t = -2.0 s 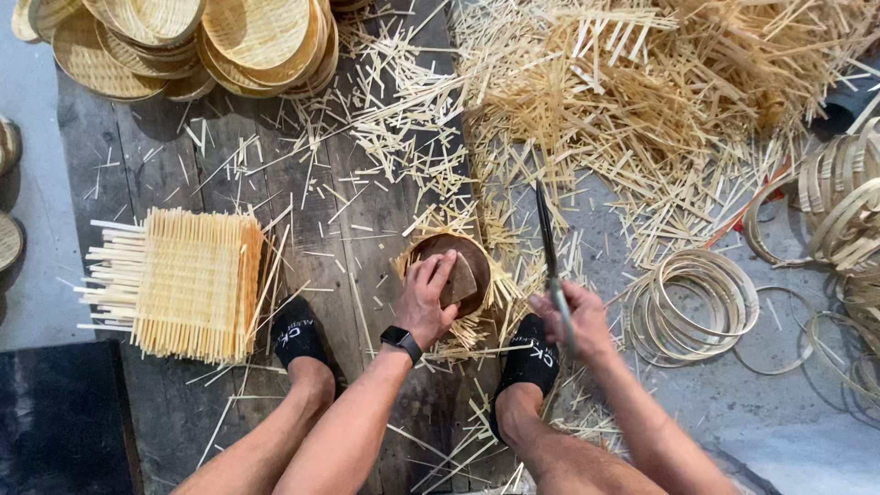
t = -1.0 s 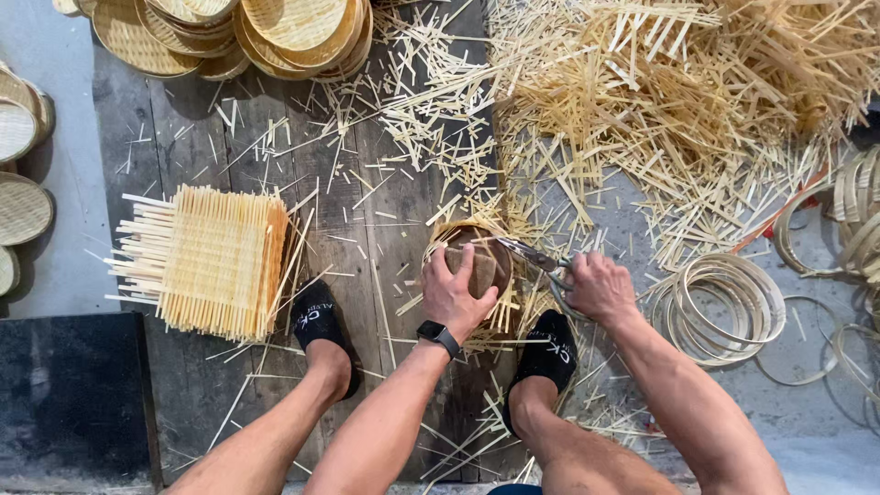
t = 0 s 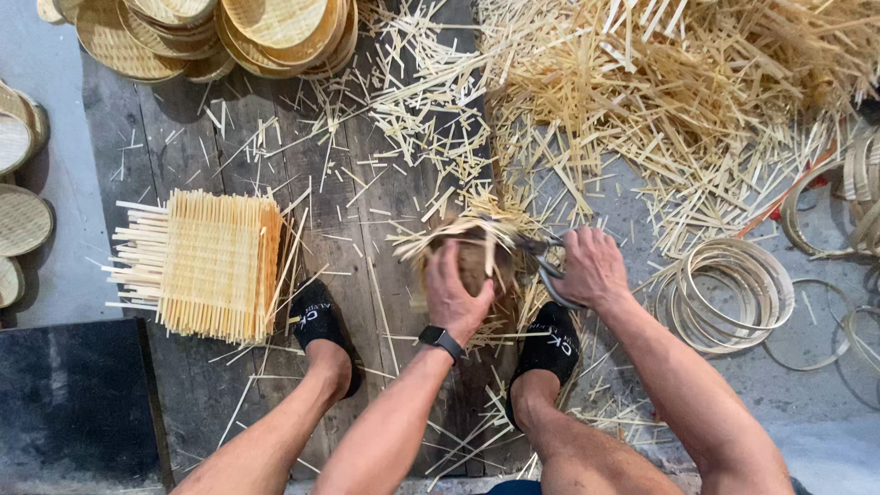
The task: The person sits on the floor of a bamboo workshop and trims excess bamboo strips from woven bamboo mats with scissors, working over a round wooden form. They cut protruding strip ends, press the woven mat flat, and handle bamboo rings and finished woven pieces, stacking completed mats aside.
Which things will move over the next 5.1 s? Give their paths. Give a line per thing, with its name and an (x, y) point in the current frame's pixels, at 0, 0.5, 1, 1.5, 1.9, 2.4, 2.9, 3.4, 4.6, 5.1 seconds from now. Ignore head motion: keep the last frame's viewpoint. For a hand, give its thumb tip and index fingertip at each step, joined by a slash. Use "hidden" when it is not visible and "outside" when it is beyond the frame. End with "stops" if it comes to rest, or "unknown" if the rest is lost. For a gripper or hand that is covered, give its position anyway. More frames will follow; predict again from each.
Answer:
large metal scissors: (538, 250) (535, 246) (534, 250) (538, 250) (537, 251) (534, 251) (533, 252) (541, 254) (597, 229) (597, 229)
round wooden form: (469, 265) (474, 270) (471, 272) (471, 271) (462, 269) (462, 266) (465, 265) (467, 269) (476, 288) (476, 282)
round woven bamboo tray: (469, 265) (474, 272) (472, 274) (471, 272) (462, 270) (462, 267) (465, 266) (468, 270) (478, 284) (476, 283)
left hand: (491, 283)/(447, 238) (480, 295)/(470, 241) (464, 298)/(481, 246) (490, 300)/(491, 258) (481, 304)/(474, 251) (492, 294)/(464, 239) (482, 289)/(478, 236) (470, 299)/(494, 256) (461, 235)/(454, 230) (442, 270)/(437, 262)
right hand: (549, 269)/(576, 250) (563, 257)/(575, 246) (566, 255)/(576, 244) (572, 255)/(579, 244) (565, 261)/(574, 251) (556, 259)/(570, 249) (558, 266)/(573, 251) (553, 273)/(580, 248) (509, 271)/(513, 272) (513, 287)/(512, 289)

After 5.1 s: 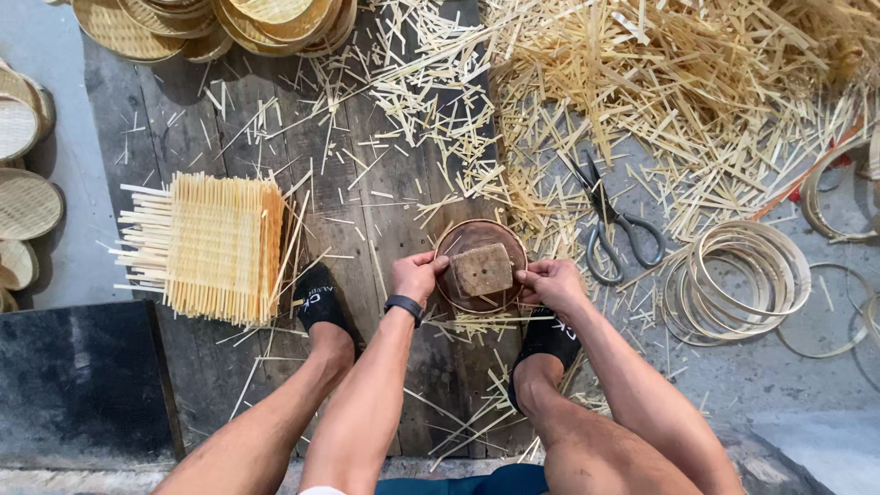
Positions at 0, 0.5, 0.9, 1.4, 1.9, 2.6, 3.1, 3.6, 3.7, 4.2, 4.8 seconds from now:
round wooden form: (481, 267) (482, 255) (507, 258) (552, 262) (560, 270) (482, 239) (486, 234) hidden hidden hidden hidden
round woven bamboo tray: (480, 267) (481, 257) (483, 249) (470, 259) outside outside hidden hidden hidden hidden hidden
woven bamboo mat: (214, 247) (214, 247) (214, 247) (214, 247) (214, 247) (214, 247) (215, 245) (409, 219) (465, 249) stops
left hand: (447, 254)/(442, 247) (462, 280)/(469, 277) (482, 266)/(474, 241) (442, 230)/(440, 227) (375, 32)/(411, 49) (408, 227)/(390, 209) (261, 248)/(257, 247) (432, 266)/(429, 271) (472, 285)/(461, 279) (426, 255)/(421, 246) (411, 256)/(403, 242)
right hand: (518, 271)/(517, 274) (513, 274)/(509, 276) (515, 261)/(517, 250) (581, 261)/(554, 245) (588, 268)/(564, 259) (518, 251)/(509, 253) (545, 256)/(531, 261) (574, 228)/(541, 228) (545, 236)/(531, 227) (519, 238)/(522, 218) (620, 242)/(640, 230)

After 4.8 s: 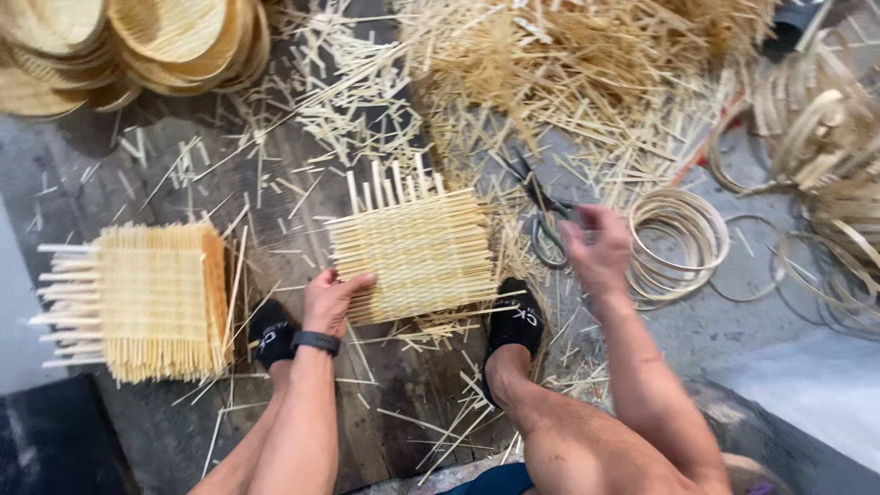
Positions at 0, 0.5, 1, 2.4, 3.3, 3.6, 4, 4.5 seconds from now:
thin bamboo ring: hidden (675, 235) (472, 201) (443, 243) (432, 261) (429, 255) (432, 240) (427, 243)
left hand: (369, 275)/(359, 263) (306, 263)/(261, 252) (388, 233)/(403, 207) (360, 208)/(388, 224) (370, 213)/(376, 237) (365, 210)/(373, 232) (387, 242)/(378, 236) (381, 243)/(373, 237)
right hand: (565, 227)/(581, 212) (656, 263)/(659, 264) (511, 265)/(492, 263) (502, 175)/(486, 201) (472, 189)/(476, 226) (473, 197)/(468, 217) (470, 220)/(476, 209) (467, 222)/(470, 212)

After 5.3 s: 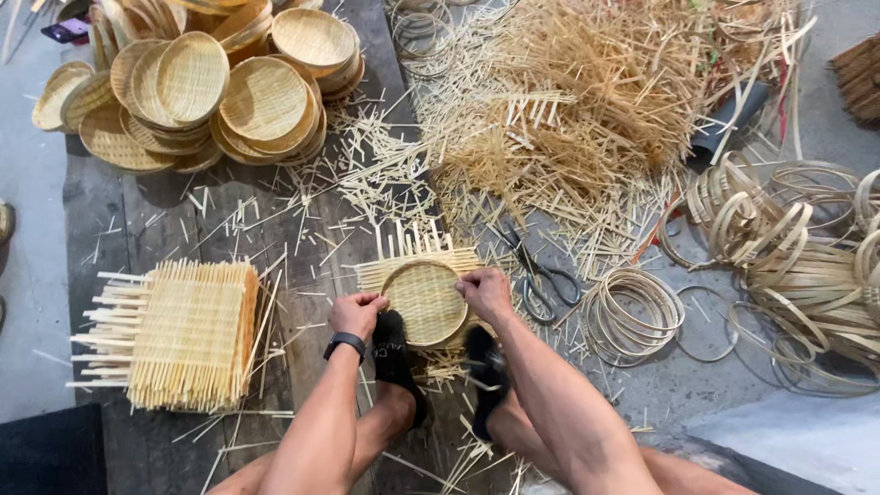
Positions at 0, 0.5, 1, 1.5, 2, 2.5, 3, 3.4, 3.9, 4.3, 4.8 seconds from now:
large metal scissors: (529, 267) (529, 267) (529, 267) (529, 267) (529, 267) (529, 267) (531, 269) (541, 293) (494, 341) (508, 312) (506, 302)
woven bamboo mat: (422, 300) (425, 301) (429, 304) (428, 304) (426, 308) (436, 297) (431, 318) (432, 306) (434, 308) stops
thin bamboo ring: (422, 302) (423, 306) (428, 309) (426, 308) (424, 316) (433, 293) (421, 317) (428, 310) (432, 312) stops
left hand: (385, 297)/(379, 296) (397, 273)/(390, 267) (420, 259)/(418, 260) (417, 258)/(412, 260) (417, 260)/(411, 272) (422, 266)/(414, 252) (411, 343)/(408, 328) (449, 335)/(426, 288) (461, 334)/(416, 290) (455, 333)/(410, 285) (459, 341)/(421, 287)
right hand: (455, 283)/(461, 277) (442, 293)/(451, 295) (425, 337)/(430, 357) (415, 341)/(426, 351) (440, 269)/(448, 276) (545, 243)/(553, 240) (546, 307)/(557, 286) (544, 330)/(544, 318) (477, 346)/(490, 361) (506, 340)/(534, 326) (517, 314)/(535, 301)

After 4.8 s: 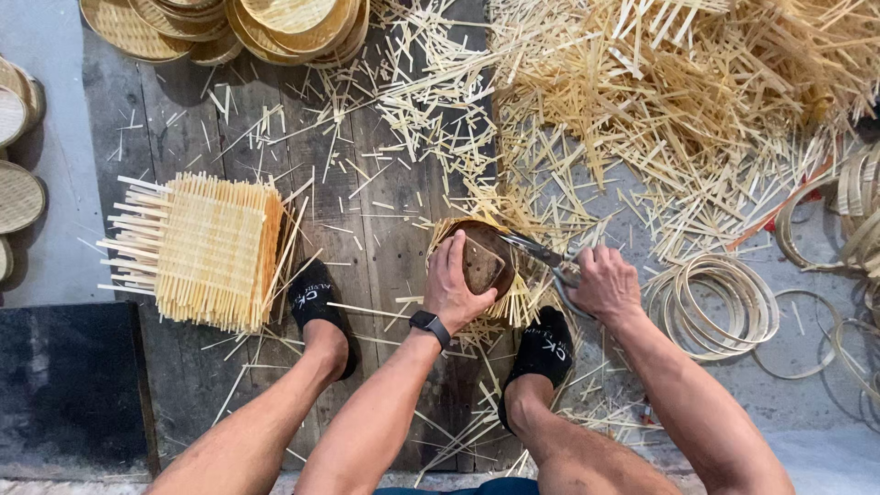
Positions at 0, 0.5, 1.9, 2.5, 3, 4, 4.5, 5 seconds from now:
large metal scissors: (553, 260) (574, 248) (557, 266) (533, 258) (524, 251) (528, 251) stops
left hand: (492, 293)/(459, 230) (475, 295)/(468, 228) (479, 297)/(459, 246) (461, 306)/(477, 255) (482, 298)/(448, 240) (481, 302)/(459, 239) (472, 300)/(457, 245) (462, 305)/(471, 248)
right hand: (563, 273)/(586, 261) (578, 262)/(599, 258) (564, 290)/(595, 264) (557, 272)/(575, 258) (548, 269)/(567, 253) (555, 266)/(574, 251) (551, 258)/(569, 251) (565, 256)/(577, 245)

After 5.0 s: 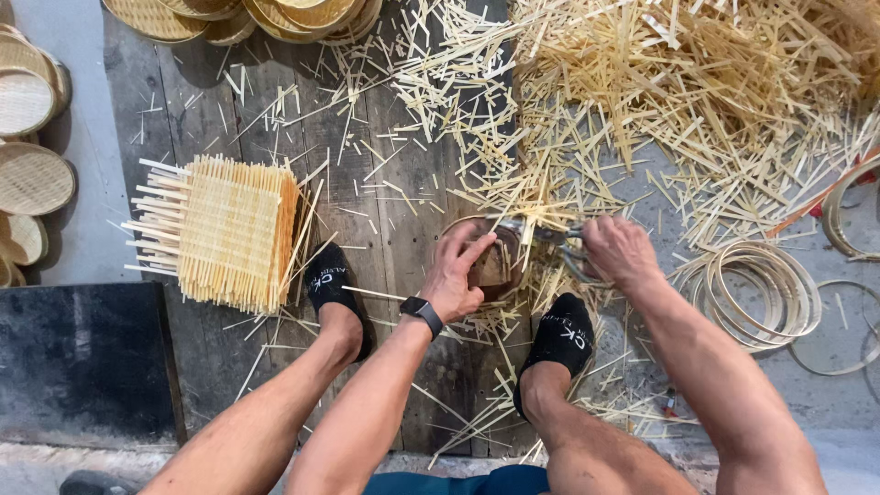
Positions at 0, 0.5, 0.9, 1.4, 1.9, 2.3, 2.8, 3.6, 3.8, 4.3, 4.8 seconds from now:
large metal scissors: (553, 235) (560, 238) (619, 217) stops
round wooden form: (483, 258) (482, 261) (477, 268) (488, 277) (481, 274) (484, 274) (482, 267) (538, 256) (545, 271) (562, 279) (509, 260)
woven bamboo mat: (483, 258) (483, 261) (480, 268) (490, 277) (483, 278) (484, 279) (484, 272) (516, 238) (464, 247) outside outside
thin bamboo ring: (483, 258) (483, 261) (480, 268) (490, 277) (483, 278) (484, 279) (484, 272) (516, 238) (464, 247) outside outside
left hand: (479, 291)/(489, 232) (498, 300)/(495, 237) (459, 224)/(453, 224) (471, 234)/(467, 232) (441, 269)/(452, 269) (451, 271)/(457, 268) (461, 289)/(466, 285) (507, 241)/(506, 223) (439, 203)/(444, 209) (239, 30)/(300, 49) (477, 231)/(477, 227)
right hand: (587, 241)/(601, 231) (589, 252)/(600, 243) (588, 283)/(608, 283) (519, 255)/(520, 260) (530, 264)/(521, 265) (525, 261)/(521, 266) (517, 282)/(513, 289) (528, 270)/(533, 244) (575, 275)/(554, 249) (585, 279)/(572, 262) (551, 243)/(532, 244)

